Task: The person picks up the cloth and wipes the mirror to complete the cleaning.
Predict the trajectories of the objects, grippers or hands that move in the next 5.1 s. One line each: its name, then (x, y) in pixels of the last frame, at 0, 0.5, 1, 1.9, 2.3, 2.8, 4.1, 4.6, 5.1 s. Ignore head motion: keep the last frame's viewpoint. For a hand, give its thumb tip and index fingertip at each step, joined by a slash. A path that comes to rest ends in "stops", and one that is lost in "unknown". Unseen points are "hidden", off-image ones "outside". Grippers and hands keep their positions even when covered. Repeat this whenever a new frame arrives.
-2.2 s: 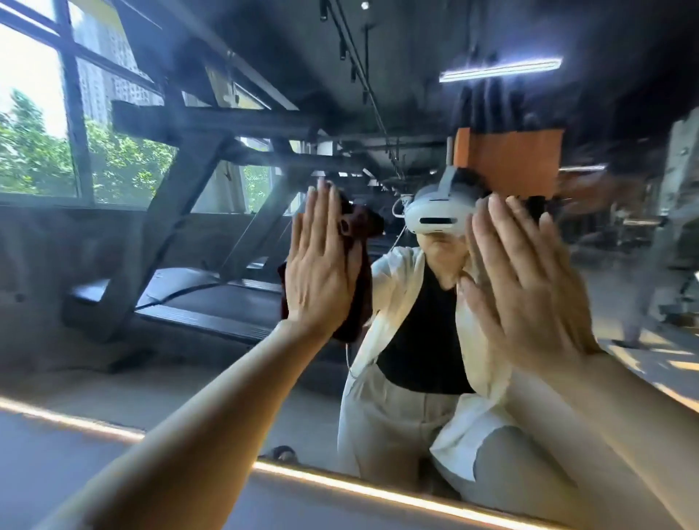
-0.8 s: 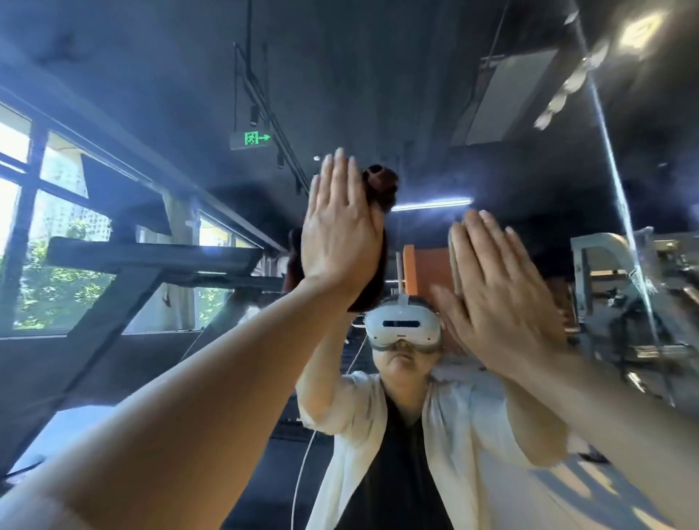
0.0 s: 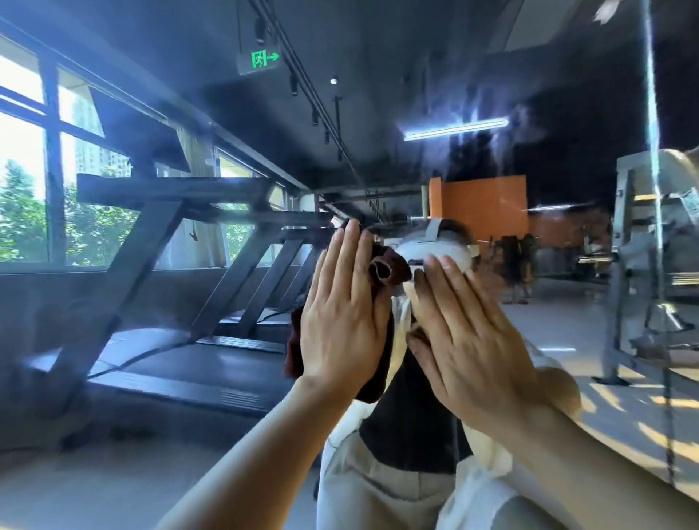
dark maroon cloth: (347, 319) (334, 396) (330, 402) (381, 481) outside (432, 302) outside (465, 297) outside
left hand: (378, 275)/(357, 232) (360, 356)/(339, 305) (349, 363)/(330, 317) (392, 442)/(368, 392) outside/(409, 508) (468, 259)/(451, 207) outside/(499, 492) (493, 249)/(461, 205) outside/(523, 488)
right hand: (412, 324)/(427, 263) (412, 345)/(415, 282) (394, 364)/(406, 305) (438, 521)/(448, 461) outside/(456, 496) (485, 317)/(508, 262) outside (567, 307)/(567, 252) outside/(566, 511)

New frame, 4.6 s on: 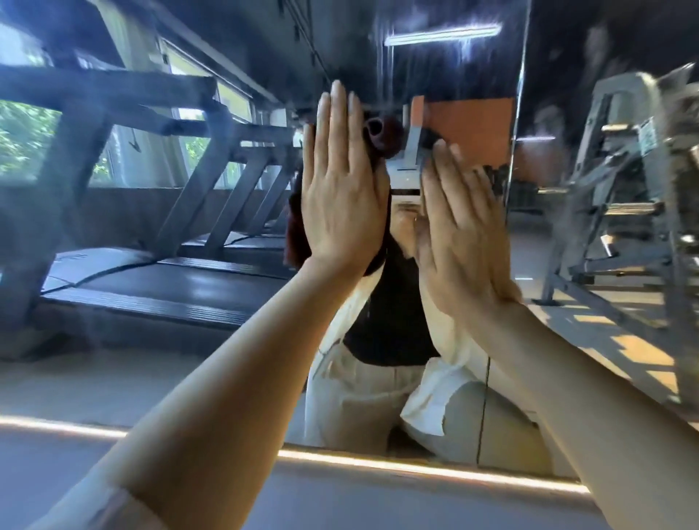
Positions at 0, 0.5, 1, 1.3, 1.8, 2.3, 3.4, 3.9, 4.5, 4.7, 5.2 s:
dark maroon cloth: (343, 197) (368, 420) (389, 398) (430, 469) (448, 333) (410, 141) (373, 56) (308, 22) outside outside (469, 173)
left hand: (368, 148)/(341, 99) (391, 399)/(384, 358) (397, 374)/(368, 336) (439, 459)/(443, 420) (470, 300)/(454, 254) (454, 88)/(443, 21) (404, 5)/outside outside outside outside (506, 155)/(516, 83)
right hand: (428, 208)/(437, 155) (421, 418)/(418, 374) (463, 424)/(450, 377) (495, 426)/(478, 379) (501, 341)/(499, 299) (473, 136)/(485, 86) outside outside outside outside (552, 173)/(535, 149)

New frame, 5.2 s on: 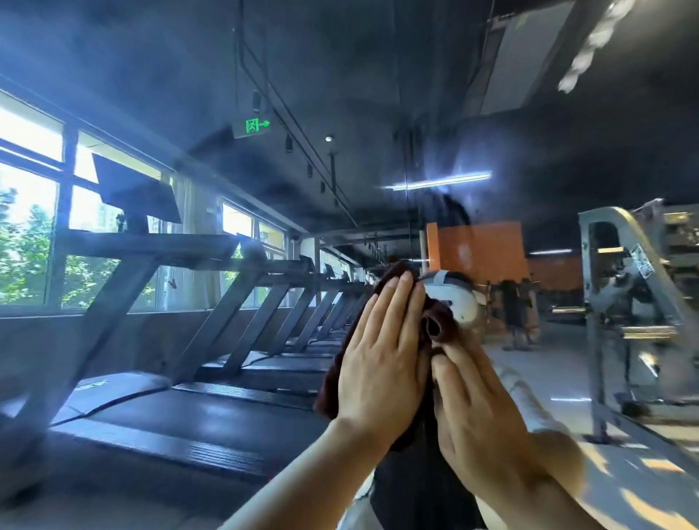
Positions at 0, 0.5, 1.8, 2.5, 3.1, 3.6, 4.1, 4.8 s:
dark maroon cloth: (387, 354) (319, 267) outside (428, 361) (452, 503) (424, 304) (442, 172) (522, 176)
left hand: (419, 337)/(413, 283) (343, 238)/(321, 193) outside (468, 324)/(448, 269) (489, 472)/(473, 409) (452, 268)/(419, 228) (465, 130)/(432, 88) (575, 143)/(556, 94)
right hand: (444, 364)/(438, 335) (402, 337)/(409, 282) outside (518, 360)/(520, 306) (508, 364)/(531, 302) (504, 379)/(521, 315) (564, 229)/(592, 176) (581, 245)/(592, 190)

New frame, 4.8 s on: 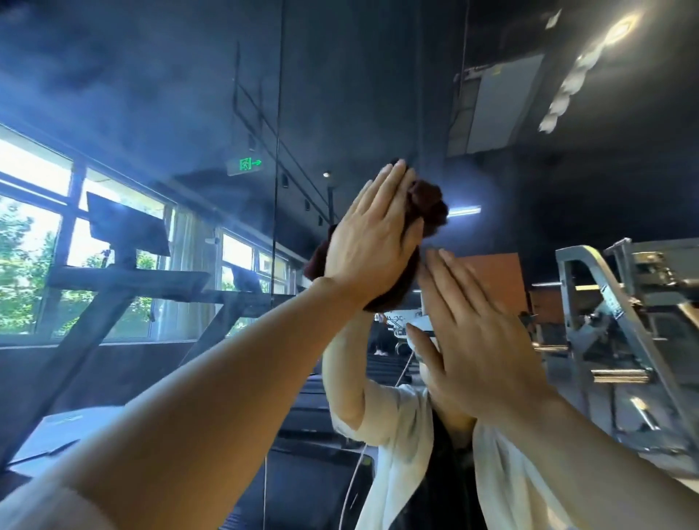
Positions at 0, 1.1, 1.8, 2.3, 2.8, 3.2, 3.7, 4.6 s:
dark maroon cloth: (377, 243) (333, 396) outside outside (390, 479) outside outside outside
left hand: (414, 216)/(401, 171) (366, 365)/(342, 317) outside/(346, 519) outside (430, 446)/(393, 390) outside outside/(462, 481) outside
right hand: (409, 312)/(430, 258) (412, 394)/(448, 332) outside/(413, 521) outside outside/(497, 510) outside outside/(614, 466) outside

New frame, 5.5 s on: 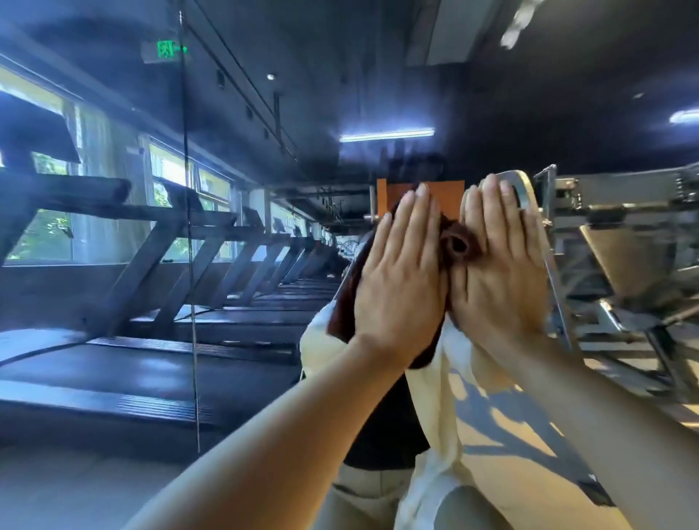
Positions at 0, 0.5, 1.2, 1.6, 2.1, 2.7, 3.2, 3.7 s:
dark maroon cloth: (400, 282) (344, 362) (341, 127) (337, 121) (457, 100) (456, 301) (481, 517) (518, 366)
left hand: (434, 249)/(423, 193) (389, 335)/(386, 274) (376, 67)/(343, 10) (381, 83)/(361, 34) (512, 65)/outside (499, 293)/(488, 236) (500, 510)/(506, 448) (561, 349)/(535, 292)
right hand: (457, 239)/(485, 188) (455, 337)/(474, 280) (461, 141)/(502, 91) (467, 156)/(503, 93) (510, 169)/(549, 129) (534, 290)/(571, 242) (521, 471)/(555, 411) (600, 388)/(611, 334)

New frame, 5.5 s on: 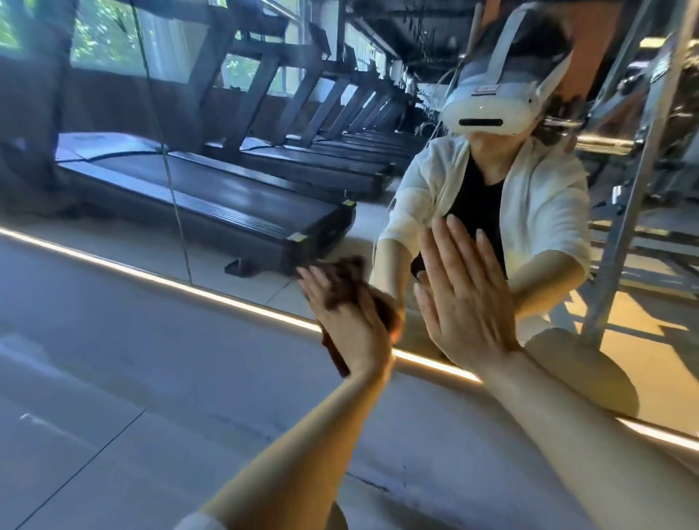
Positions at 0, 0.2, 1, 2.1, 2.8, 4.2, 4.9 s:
dark maroon cloth: hidden (370, 280) (390, 92) outside outside (442, 26) (416, 251)
right hand: (422, 275)/(431, 222) (459, 182)/(470, 117) (474, 103)/(503, 22) outside outside (554, 72)/outside (475, 217)/(513, 161)

